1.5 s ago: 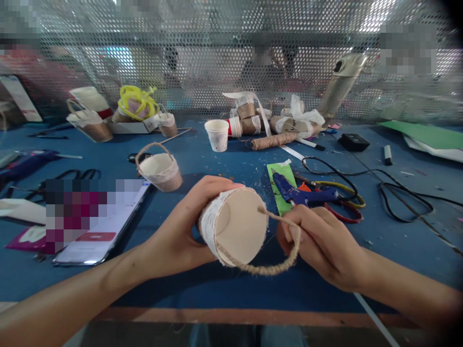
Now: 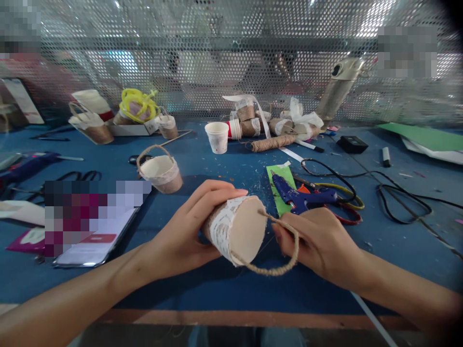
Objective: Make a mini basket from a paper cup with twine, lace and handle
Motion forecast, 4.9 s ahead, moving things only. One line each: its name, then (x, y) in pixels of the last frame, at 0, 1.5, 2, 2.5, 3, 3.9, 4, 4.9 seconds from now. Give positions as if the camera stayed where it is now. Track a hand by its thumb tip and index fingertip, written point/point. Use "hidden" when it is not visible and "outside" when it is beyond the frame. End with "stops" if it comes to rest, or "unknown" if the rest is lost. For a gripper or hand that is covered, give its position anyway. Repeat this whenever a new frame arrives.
paper cup basket with white lace and twine handle: (237, 231) (238, 222) (242, 229) (243, 240) (242, 244) (237, 225) (235, 223) (238, 233)
left hand: (239, 246)/(248, 197) (241, 255)/(242, 195) (243, 260)/(248, 202) (244, 277)/(254, 210) (239, 288)/(248, 209) (243, 263)/(242, 199) (243, 260)/(241, 197) (239, 250)/(246, 202)
right hand: (277, 228)/(292, 250) (275, 228)/(272, 233) (277, 231)/(279, 236) (278, 244)/(279, 240) (279, 251)/(278, 246) (274, 227)/(262, 238) (273, 225)/(261, 236) (268, 229)/(280, 239)

